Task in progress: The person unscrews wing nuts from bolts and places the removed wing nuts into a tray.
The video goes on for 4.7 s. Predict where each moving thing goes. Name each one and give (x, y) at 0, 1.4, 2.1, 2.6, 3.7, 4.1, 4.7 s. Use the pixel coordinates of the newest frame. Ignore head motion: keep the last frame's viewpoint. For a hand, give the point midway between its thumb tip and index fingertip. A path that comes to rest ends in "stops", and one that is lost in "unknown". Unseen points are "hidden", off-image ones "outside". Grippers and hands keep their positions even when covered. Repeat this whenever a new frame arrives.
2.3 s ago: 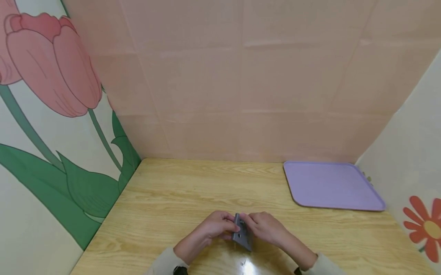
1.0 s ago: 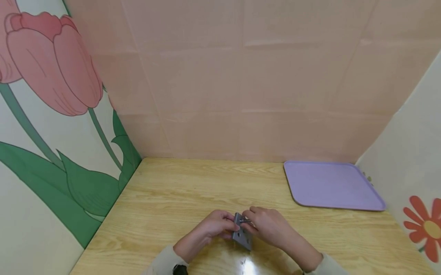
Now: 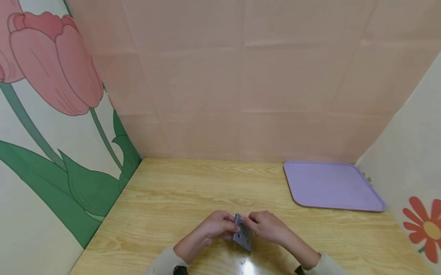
right hand: (253, 225) (257, 219) (255, 222) (252, 224) (256, 216) (255, 221) (252, 224)

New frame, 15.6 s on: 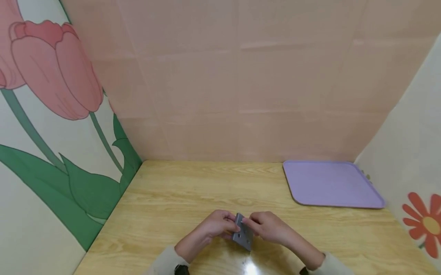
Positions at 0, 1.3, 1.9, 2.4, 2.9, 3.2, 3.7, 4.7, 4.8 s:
right hand: (255, 226) (254, 222) (251, 225) (253, 226) (252, 220) (255, 223) (252, 224) (248, 223) (247, 221)

